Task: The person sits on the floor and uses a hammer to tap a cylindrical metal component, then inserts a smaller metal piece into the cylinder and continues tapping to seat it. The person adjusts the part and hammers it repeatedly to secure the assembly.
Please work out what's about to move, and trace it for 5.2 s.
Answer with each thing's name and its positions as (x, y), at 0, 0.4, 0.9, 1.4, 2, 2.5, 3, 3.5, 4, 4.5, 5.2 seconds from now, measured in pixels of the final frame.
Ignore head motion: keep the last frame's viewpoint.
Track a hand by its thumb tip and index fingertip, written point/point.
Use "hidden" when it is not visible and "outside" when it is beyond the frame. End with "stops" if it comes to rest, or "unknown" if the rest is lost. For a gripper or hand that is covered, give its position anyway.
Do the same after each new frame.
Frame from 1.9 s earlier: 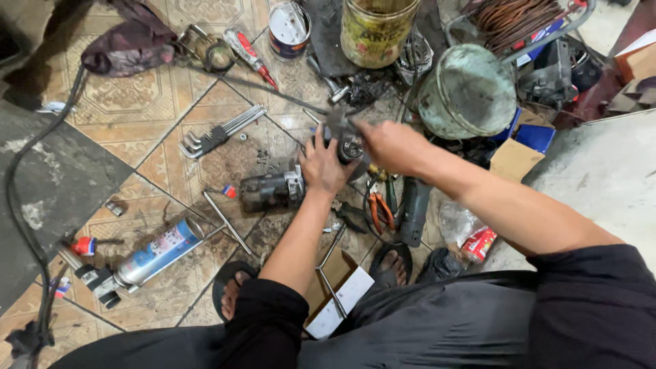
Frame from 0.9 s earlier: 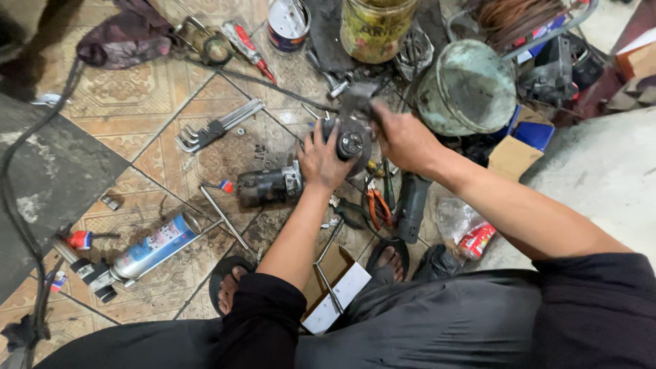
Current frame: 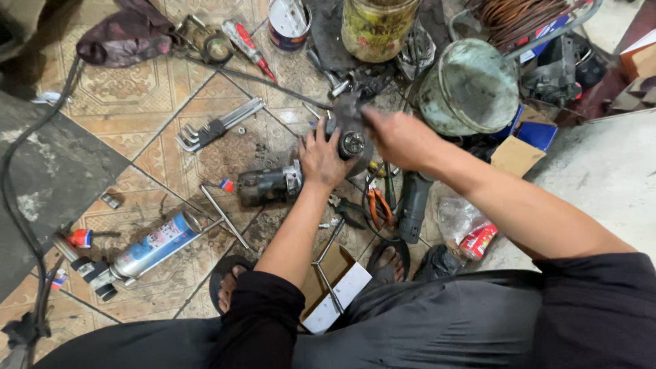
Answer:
dark steel hammer: (352, 109) (343, 115) (351, 106) (355, 113) (360, 114) (355, 118) (340, 103) (342, 126) (346, 100) (351, 120) (351, 104)
right hand: (368, 133)/(363, 112) (366, 142)/(359, 115) (367, 133)/(362, 109) (370, 138)/(364, 116) (373, 141)/(368, 116) (371, 142)/(370, 116) (355, 128)/(350, 97) (370, 151)/(356, 120) (360, 127)/(359, 96) (374, 145)/(370, 119) (363, 134)/(363, 110)

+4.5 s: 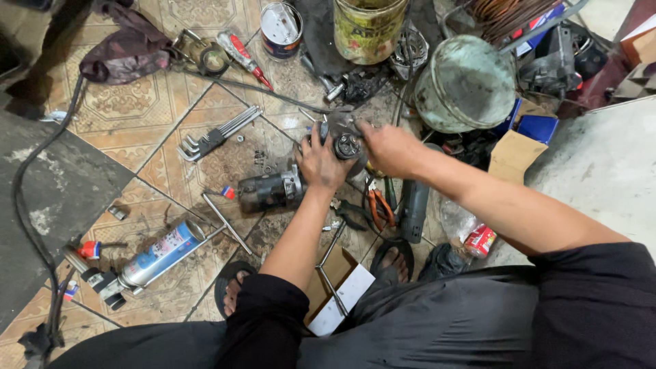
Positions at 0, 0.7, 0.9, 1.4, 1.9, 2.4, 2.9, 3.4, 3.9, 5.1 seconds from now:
dark steel hammer: (346, 123) (345, 108) (344, 122) (352, 122) (335, 117) (338, 111) (342, 105) (352, 117) (353, 88) (341, 119)
cylindrical metal housing with flange: (346, 148) (345, 144) (341, 145) (337, 143) (336, 139) (338, 136) (337, 138) (341, 143) (344, 144) (347, 145)
left hand: (357, 161)/(330, 130) (356, 158)/(330, 123) (354, 158)/(330, 128) (349, 159)/(333, 122) (351, 144)/(322, 115) (355, 143)/(328, 117) (353, 147)/(326, 121) (356, 152)/(328, 116) (357, 154)/(331, 121) (357, 161)/(332, 126)
right hand: (370, 147)/(365, 121) (359, 136)/(358, 112) (361, 147)/(358, 119) (362, 138)/(363, 118) (354, 137)/(349, 114) (347, 128)/(350, 118) (354, 124)/(355, 107) (357, 130)/(359, 111) (356, 110)/(357, 91) (356, 135)/(355, 123)

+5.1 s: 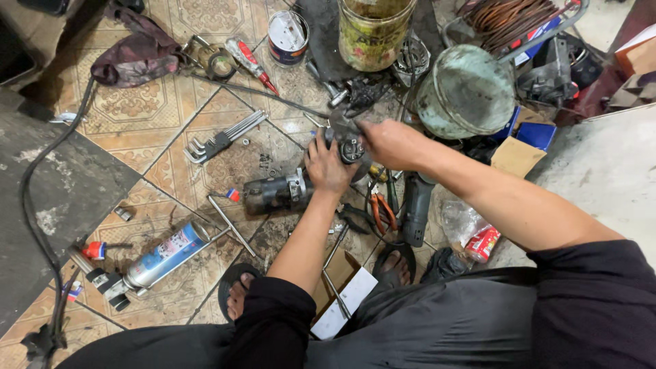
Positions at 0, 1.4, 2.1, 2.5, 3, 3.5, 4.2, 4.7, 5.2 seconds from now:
dark steel hammer: (345, 125) (371, 101) (361, 123) (359, 121) (364, 118) (365, 118) (356, 117) stops
left hand: (361, 166)/(336, 132) (358, 160)/(335, 129) (352, 161)/(340, 124) (355, 154)/(333, 130) (355, 155)/(343, 130) (357, 153)/(337, 127) stops
right hand: (360, 140)/(359, 128) (378, 128)/(380, 113) (360, 138)/(364, 130) (359, 136)/(364, 128) (363, 130)/(363, 113) (364, 133)/(366, 113) (356, 134)/(360, 121) (355, 131)/(359, 119) (354, 132)/(357, 116)

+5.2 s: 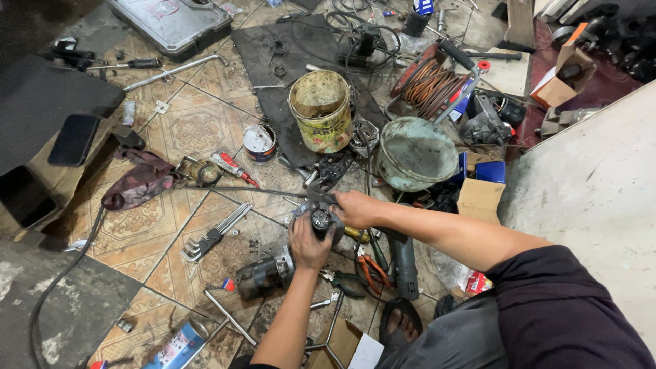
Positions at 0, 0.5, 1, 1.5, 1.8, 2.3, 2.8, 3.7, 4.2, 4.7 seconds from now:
dark steel hammer: (323, 197) (324, 197) (324, 197) (323, 197) (326, 200) (395, 113) (319, 180) (316, 177) (314, 210) (313, 178)
cylindrical metal housing with flange: (320, 220) (322, 221) (321, 219) (321, 220) (321, 220) (323, 221) (324, 224) (329, 223) (331, 223) (334, 222)
left hand: (335, 223)/(308, 208) (335, 222)/(311, 207) (335, 223)/(311, 207) (334, 223)/(310, 207) (334, 224)/(309, 206) (338, 222)/(311, 204) (339, 231)/(312, 204) (340, 231)/(313, 207) (342, 233)/(314, 208) (346, 233)/(320, 206)
right hand: (321, 208)/(323, 195) (324, 210)/(330, 201) (324, 209)/(333, 199) (327, 209)/(328, 199) (326, 211)/(331, 206) (377, 120)/(391, 114) (324, 195)/(311, 174) (338, 203)/(320, 181) (334, 215)/(319, 202) (331, 200)/(316, 181)

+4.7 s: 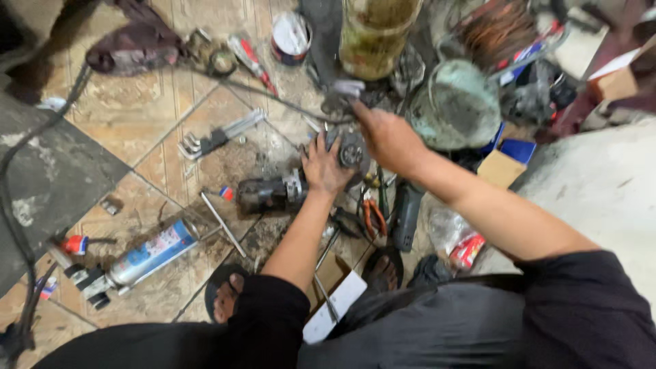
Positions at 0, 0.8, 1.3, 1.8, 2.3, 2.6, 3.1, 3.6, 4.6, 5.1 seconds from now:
dark steel hammer: (351, 97) (356, 106) (346, 106) (345, 135) (353, 118) (357, 110) (363, 126) (358, 132) (356, 135) (353, 139)
right hand: (363, 130)/(354, 102) (372, 138)/(362, 114) (362, 135)/(359, 106) (369, 156)/(361, 136) (369, 145)/(363, 123) (376, 144)/(371, 116) (373, 155)/(367, 134) (375, 156)/(368, 132) (377, 160)/(371, 140) (371, 165)/(365, 142)

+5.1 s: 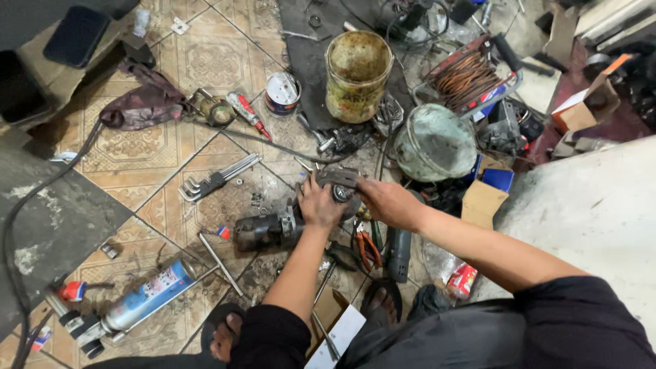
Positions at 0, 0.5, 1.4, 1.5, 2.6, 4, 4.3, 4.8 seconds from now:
dark steel hammer: (343, 178) (345, 181) (354, 168) (353, 169) (341, 173) (338, 174) (335, 169) (349, 162)
right hand: (361, 201)/(354, 180) (357, 200)/(361, 188) (358, 183)/(368, 179) (358, 183)/(365, 176) (347, 188)/(354, 178) (350, 188)/(354, 177) (346, 185)/(356, 177) (353, 175)/(357, 167)

